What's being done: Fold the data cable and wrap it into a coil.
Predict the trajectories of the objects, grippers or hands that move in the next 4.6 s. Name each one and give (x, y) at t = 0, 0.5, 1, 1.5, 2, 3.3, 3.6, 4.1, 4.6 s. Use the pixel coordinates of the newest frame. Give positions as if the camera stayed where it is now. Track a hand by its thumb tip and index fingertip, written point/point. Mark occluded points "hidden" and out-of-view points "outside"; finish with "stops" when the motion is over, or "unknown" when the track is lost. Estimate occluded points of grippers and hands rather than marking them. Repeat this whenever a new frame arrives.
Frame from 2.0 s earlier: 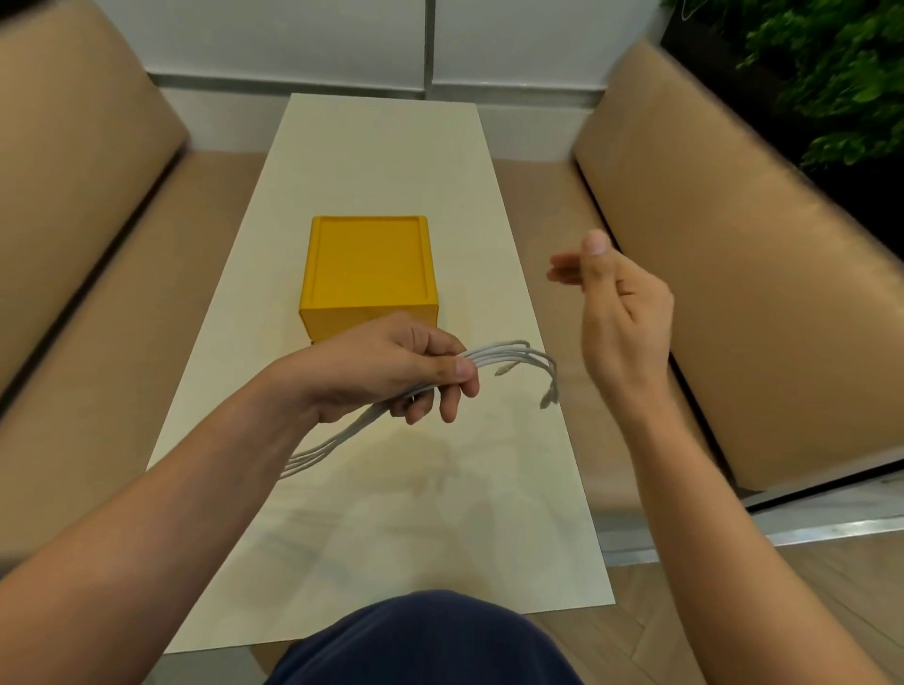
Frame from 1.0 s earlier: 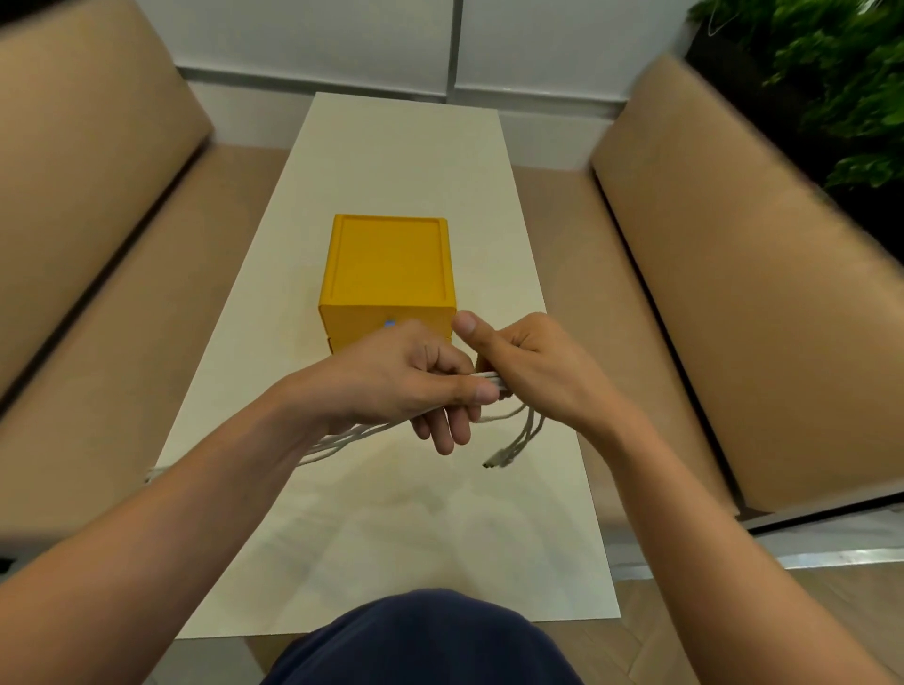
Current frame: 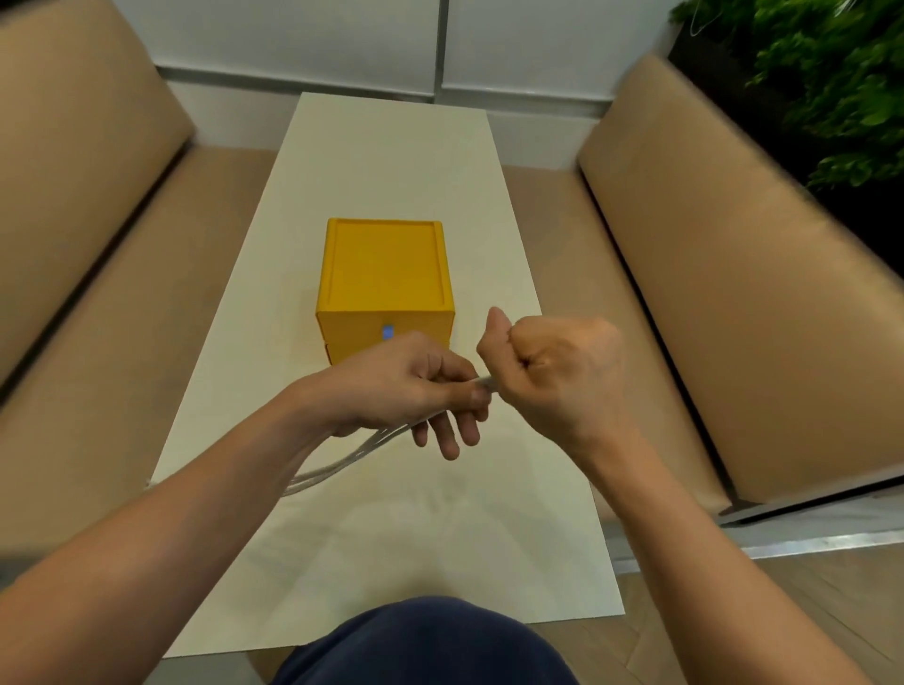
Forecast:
white data cable bundle: (431, 417) (501, 372) (481, 357) (482, 376) (472, 372) (478, 380) (480, 378) (470, 381) (460, 371)
left hand: (486, 388)/(479, 418) (489, 388)/(487, 407) (461, 361)/(471, 392) (466, 374)/(456, 389) (472, 370)/(455, 386) (456, 388)/(446, 427) (459, 373)/(458, 409) (444, 377)/(424, 395) (427, 374)/(414, 398)
right hand: (507, 303)/(533, 370) (528, 286)/(575, 348) (498, 280)/(535, 355) (503, 364)/(508, 388) (475, 364)/(473, 390) (511, 304)/(544, 364) (518, 308)/(548, 371) (505, 376)/(515, 395) (497, 353)/(514, 381)

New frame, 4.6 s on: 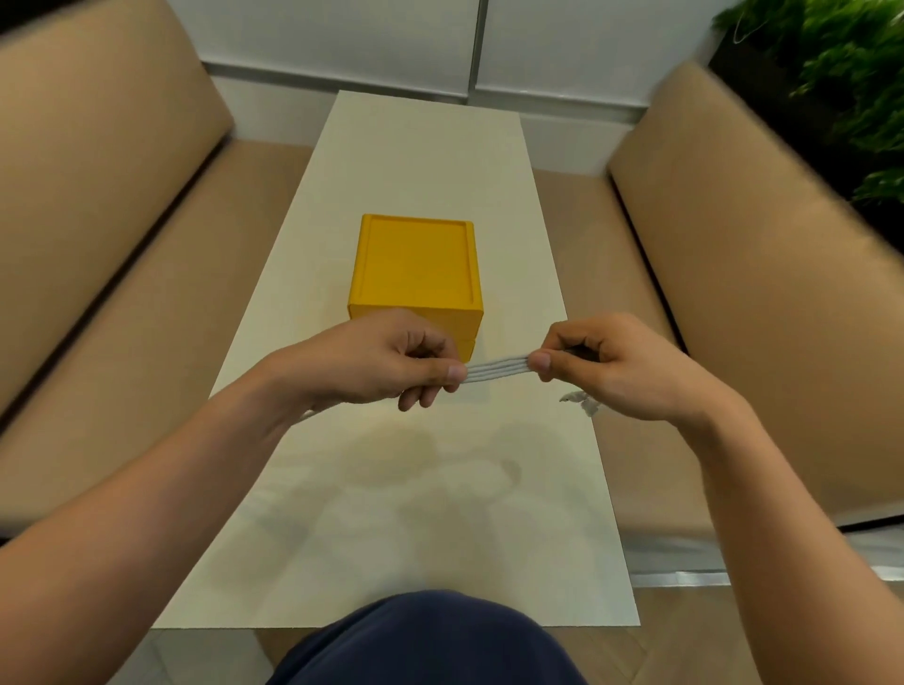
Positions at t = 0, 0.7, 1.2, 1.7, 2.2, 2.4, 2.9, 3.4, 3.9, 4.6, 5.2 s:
white data cable bundle: (493, 369) (469, 353) (465, 358) (469, 377) (471, 364) (479, 364) (478, 376) (477, 382) (489, 379) (496, 376) (474, 365)
left hand: (460, 370)/(446, 393) (466, 354)/(442, 371) (449, 362)/(429, 391) (453, 379)/(445, 404) (446, 376)/(445, 391) (454, 380)/(451, 387) (460, 386)/(452, 397) (477, 391)/(472, 404) (487, 393)/(480, 408) (482, 384)/(481, 406) (449, 366)/(451, 380)
right hand: (530, 353)/(546, 382) (474, 343)/(483, 374) (473, 294)/(515, 358) (493, 313)/(518, 363) (508, 298)/(546, 349) (513, 295)/(544, 360) (546, 288)/(523, 300) (467, 322)/(493, 392) (488, 314)/(523, 378) (514, 304)/(537, 362) (494, 359)/(510, 385)

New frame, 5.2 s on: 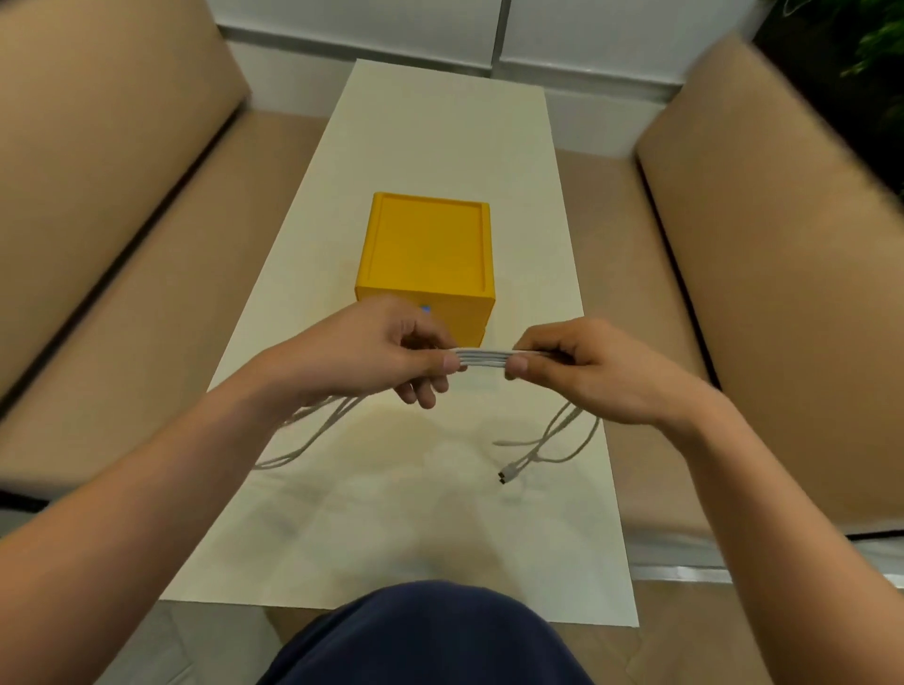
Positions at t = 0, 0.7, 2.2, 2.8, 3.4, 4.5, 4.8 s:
white data cable bundle: (482, 357) (469, 369) (462, 354) (466, 354) (460, 315) (472, 345) (462, 332)
left hand: (455, 358)/(456, 372) (446, 370)/(435, 388) (435, 346)/(422, 361) (435, 360)/(432, 371) (409, 311)/(413, 327) (463, 345)/(435, 371) (440, 335)/(438, 357)
right hand: (503, 353)/(518, 380) (493, 360)/(508, 386) (497, 357)/(496, 380) (498, 347)/(503, 366) (527, 313)/(512, 304) (488, 342)/(492, 369) (486, 339)/(507, 364)

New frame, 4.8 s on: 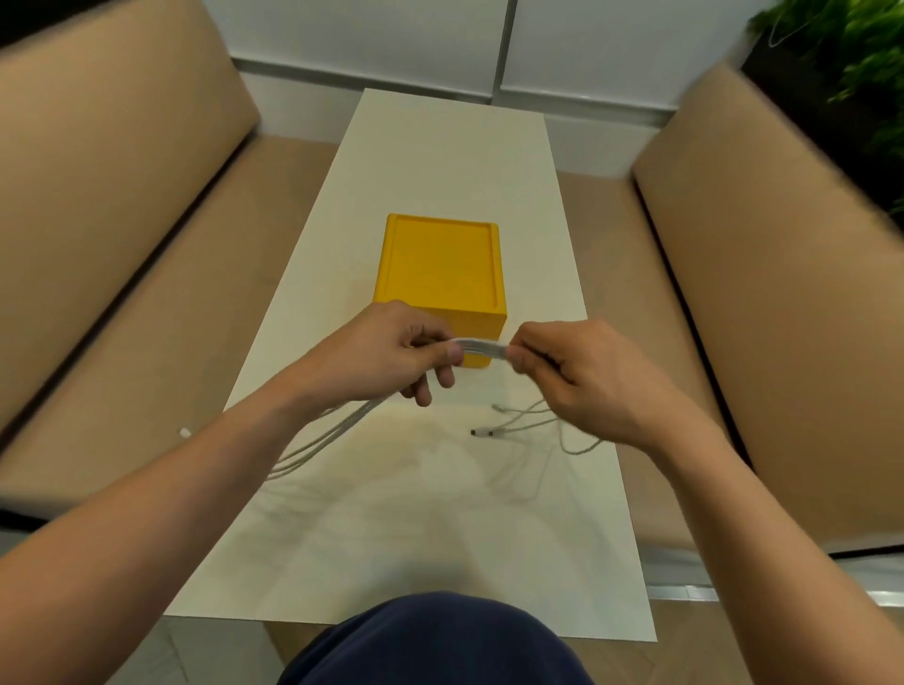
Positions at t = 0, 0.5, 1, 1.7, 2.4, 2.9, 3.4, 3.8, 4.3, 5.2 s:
white data cable bundle: (483, 347) (482, 351) (486, 352) (467, 342) (475, 353) (468, 353) (453, 366) (456, 354) (437, 369) (472, 369)
left hand: (462, 350)/(460, 371) (452, 366)/(451, 388) (452, 362)/(434, 387) (460, 344)/(444, 366) (450, 363)/(438, 389) (434, 371)/(440, 385) (410, 360)/(416, 385) (421, 353)/(415, 382) (429, 371)/(417, 395) (459, 367)/(449, 391)
right hand: (507, 353)/(526, 377) (520, 335)/(529, 365) (525, 335)/(533, 362) (483, 337)/(491, 369) (504, 347)/(520, 376) (518, 337)/(525, 363) (504, 353)/(504, 368) (494, 350)/(497, 353) (440, 370)/(453, 382) (470, 383)/(499, 375)

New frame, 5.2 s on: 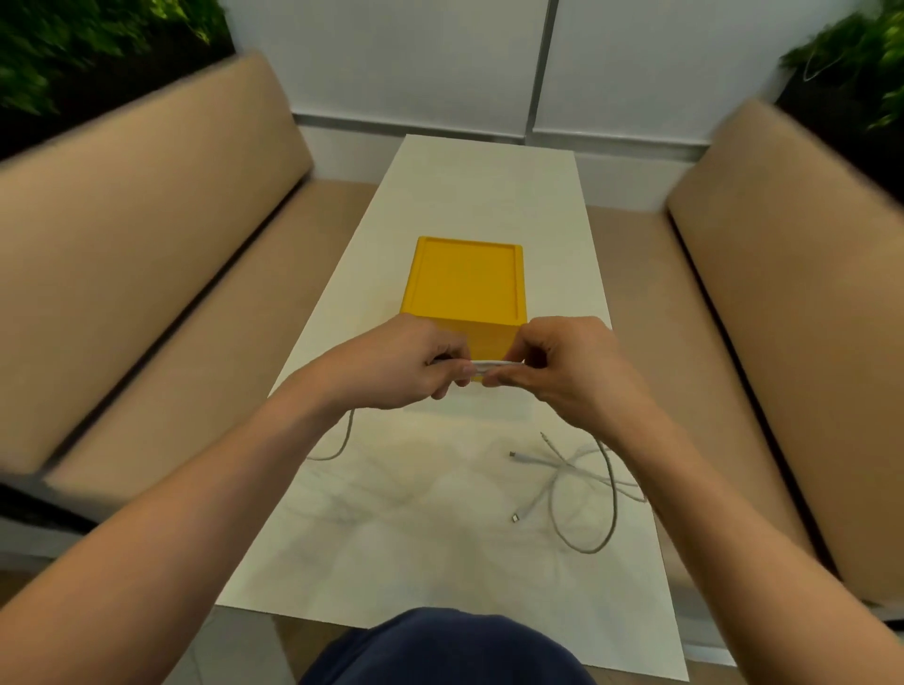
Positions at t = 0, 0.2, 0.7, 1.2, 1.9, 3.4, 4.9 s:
white data cable bundle: (484, 364) (481, 362) (471, 362) (483, 344) (508, 353) (492, 364) (490, 363)
left hand: (473, 362)/(462, 386) (465, 357)/(454, 384) (450, 368)/(444, 386) (457, 348)/(444, 373) (471, 362)/(471, 387) (479, 370)/(473, 388) (477, 373)/(467, 394)
right hand: (483, 377)/(511, 372) (480, 368)/(490, 369) (499, 349)/(518, 381) (513, 329)/(529, 354) (544, 337)/(548, 365) (508, 348)/(518, 367) (505, 352)/(513, 367)

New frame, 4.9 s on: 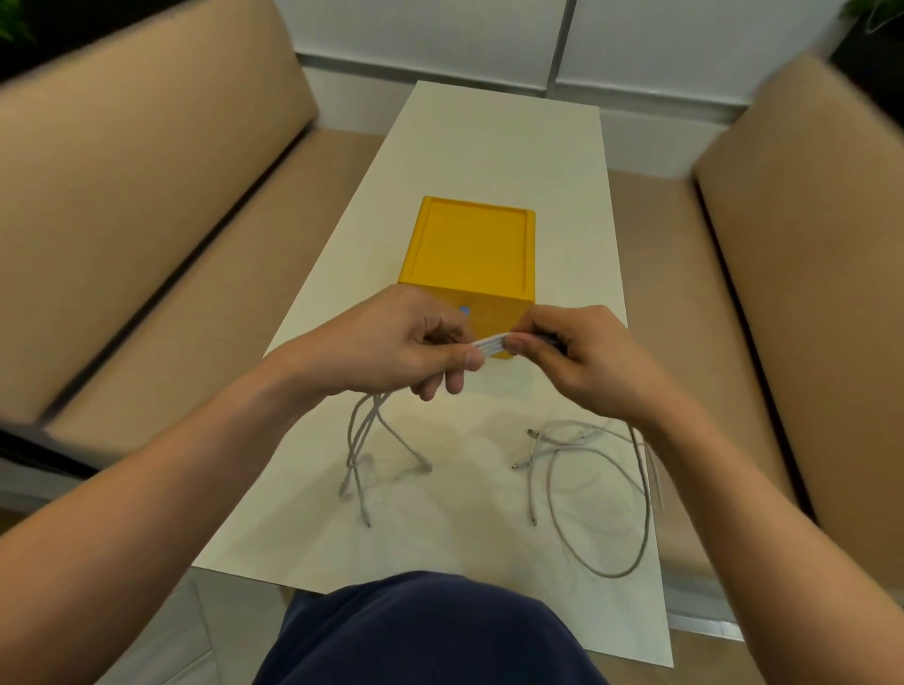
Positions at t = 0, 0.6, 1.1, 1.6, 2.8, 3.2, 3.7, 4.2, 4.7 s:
white data cable bundle: (490, 343) (479, 340) (475, 349) (469, 354) (492, 354) (490, 354) (501, 354) (477, 383) (490, 365)
left hand: (475, 353)/(463, 376) (452, 357)/(457, 370) (455, 356)/(460, 374) (462, 362)/(448, 381) (461, 385)/(464, 401) (455, 382)/(452, 406) (459, 386)/(464, 404) (466, 388)/(463, 412) (480, 366)/(463, 396)
right hand: (508, 332)/(515, 347) (517, 325)/(521, 338) (492, 350)/(477, 317) (479, 354)/(496, 358) (524, 272)/(565, 326) (550, 256)/(575, 320) (548, 270)/(577, 331) (466, 303)/(492, 363) (471, 306)/(494, 356)

